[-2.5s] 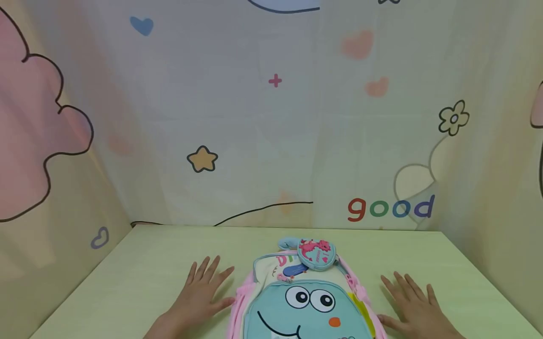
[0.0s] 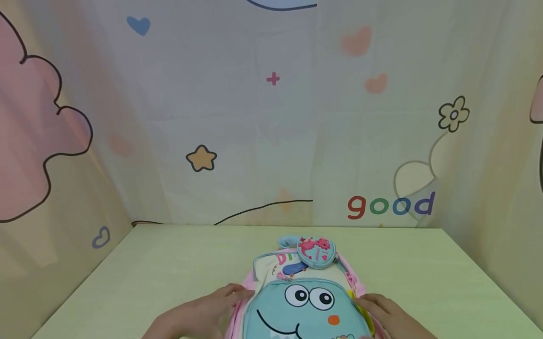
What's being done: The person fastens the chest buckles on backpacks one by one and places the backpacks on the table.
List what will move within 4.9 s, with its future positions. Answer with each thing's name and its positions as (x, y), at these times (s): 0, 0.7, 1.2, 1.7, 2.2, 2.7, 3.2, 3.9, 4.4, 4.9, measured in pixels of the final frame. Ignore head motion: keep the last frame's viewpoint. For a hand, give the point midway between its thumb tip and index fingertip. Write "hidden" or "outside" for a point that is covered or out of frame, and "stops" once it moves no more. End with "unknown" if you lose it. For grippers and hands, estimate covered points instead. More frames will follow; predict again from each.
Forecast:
pink and teal cartoon backpack: (303, 298) (304, 297) (305, 296) (305, 293) (305, 287) (299, 283) (290, 278) (280, 274) (274, 271) (270, 270)
left hand: (256, 309) (256, 301) (255, 300) (258, 288) (264, 263) (265, 251) (269, 241) (274, 230) (279, 226) (284, 226)
right hand: (349, 311) (349, 316) (349, 312) (352, 308) (351, 304) (343, 301) (332, 299) (317, 298) (308, 299) (300, 303)

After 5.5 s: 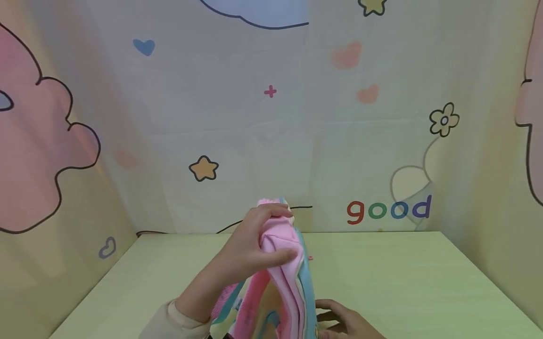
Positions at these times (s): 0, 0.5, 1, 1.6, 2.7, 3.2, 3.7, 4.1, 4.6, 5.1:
pink and teal cartoon backpack: (277, 275) (290, 277) (298, 277) (299, 278) (307, 275) (311, 274) (313, 273) (314, 274) (318, 275) (324, 276)
left hand: (295, 229) (309, 229) (315, 227) (313, 226) (277, 261) (267, 281) (278, 294) (290, 295) (303, 297) (311, 302)
right hand: (314, 302) (330, 244) (311, 222) (306, 221) (314, 224) (319, 225) (322, 226) (320, 224) (323, 223) (334, 226)

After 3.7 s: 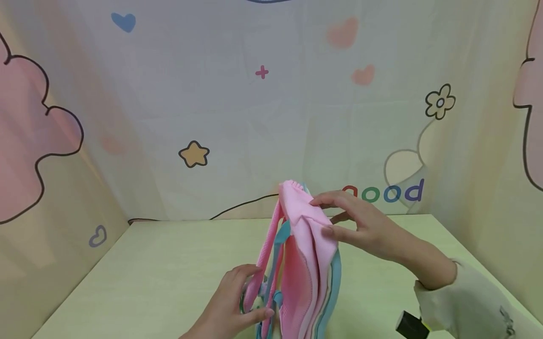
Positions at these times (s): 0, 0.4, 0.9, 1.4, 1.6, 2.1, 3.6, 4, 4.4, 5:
pink and teal cartoon backpack: (305, 262) (307, 262) (310, 263) (317, 264) (321, 264) (327, 268) (318, 280) (316, 286) (312, 292) (311, 293)
left hand: (271, 281) (283, 281) (296, 283) (304, 288) (306, 291) (308, 295) (307, 318) (310, 320) (308, 323) (311, 325)
right hand: (315, 215) (313, 212) (316, 211) (328, 214) (334, 217) (345, 223) (378, 265) (383, 284) (379, 296) (384, 292)

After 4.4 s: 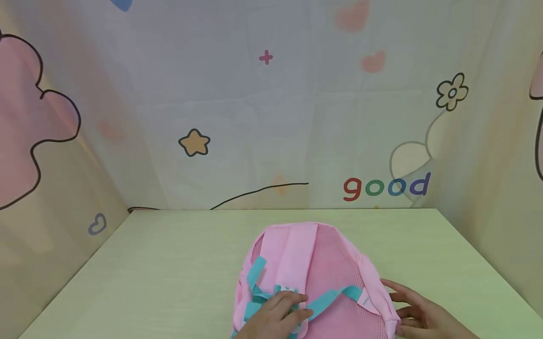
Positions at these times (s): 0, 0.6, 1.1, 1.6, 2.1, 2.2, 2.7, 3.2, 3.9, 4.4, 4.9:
left hand: (309, 318) (313, 320) (307, 303) (288, 285) (282, 283) (281, 284) (280, 288) stops
right hand: (381, 291) (387, 288) (382, 274) (360, 271) (335, 274) (329, 276) (308, 287) (304, 291) (295, 287) (290, 289) (288, 288)

